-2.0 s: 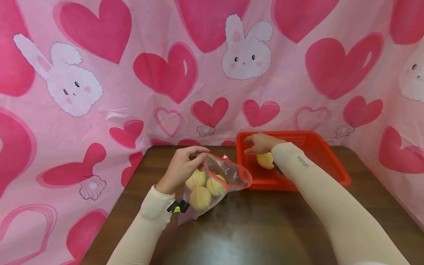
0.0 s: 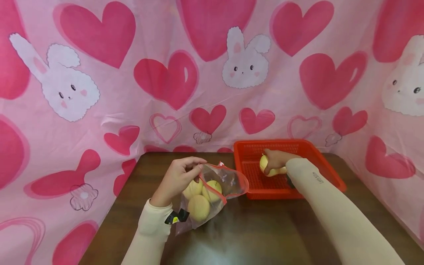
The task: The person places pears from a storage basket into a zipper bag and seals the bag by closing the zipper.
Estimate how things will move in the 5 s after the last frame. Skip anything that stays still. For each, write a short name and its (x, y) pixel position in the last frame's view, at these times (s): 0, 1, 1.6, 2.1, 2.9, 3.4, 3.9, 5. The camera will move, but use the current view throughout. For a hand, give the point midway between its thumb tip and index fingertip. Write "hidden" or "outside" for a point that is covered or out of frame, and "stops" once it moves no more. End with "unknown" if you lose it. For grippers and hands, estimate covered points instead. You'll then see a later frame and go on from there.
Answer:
yellow pear: (268, 165) (270, 156) (271, 151) (271, 149) (262, 147) (256, 153) (249, 166) (231, 180)
left hand: (204, 167) (206, 166) (209, 166) (209, 165) (210, 163) (211, 164) (214, 165) (217, 167)
right hand: (264, 164) (267, 153) (267, 150) (266, 147) (254, 145) (247, 151) (238, 168) (220, 183)

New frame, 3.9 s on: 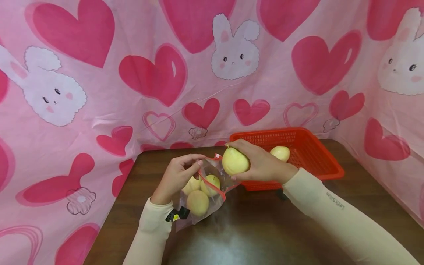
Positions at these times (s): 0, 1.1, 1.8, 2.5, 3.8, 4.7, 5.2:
yellow pear: (235, 162) (219, 178) (215, 182) (214, 184) (212, 195) (213, 195) (215, 197)
right hand: (228, 164) (211, 180) (207, 185) (208, 186) (206, 194) (217, 196) (216, 190)

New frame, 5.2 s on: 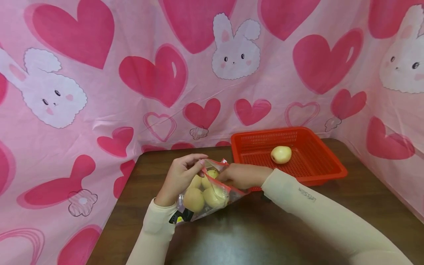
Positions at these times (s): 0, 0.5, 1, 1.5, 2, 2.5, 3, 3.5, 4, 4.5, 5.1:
right hand: (218, 191) (222, 185) (224, 177) (232, 170) (237, 168) (242, 164) (246, 163) (249, 158) (251, 152) (254, 149) (258, 153)

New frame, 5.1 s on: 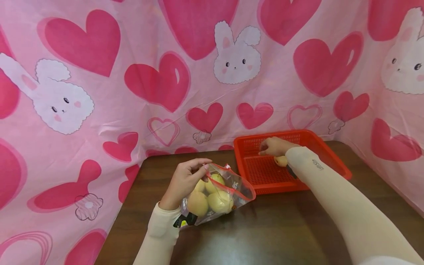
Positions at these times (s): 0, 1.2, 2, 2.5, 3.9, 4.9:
yellow pear: (282, 160) (295, 161) (299, 168) (299, 168) (301, 166) (297, 164)
right hand: (261, 156) (281, 160) (289, 170) (293, 170) (294, 165) (292, 163)

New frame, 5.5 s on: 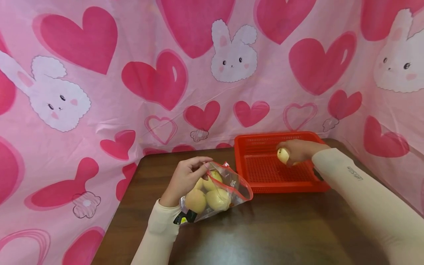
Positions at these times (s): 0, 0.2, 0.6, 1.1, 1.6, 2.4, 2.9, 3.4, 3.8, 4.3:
yellow pear: (287, 155) (284, 154) (280, 150) (271, 150) (260, 157) (249, 172) (240, 180) (236, 184) (230, 182) (222, 180)
right hand: (283, 159) (281, 157) (276, 153) (267, 151) (256, 161) (244, 176) (236, 184) (231, 187) (224, 182) (215, 181)

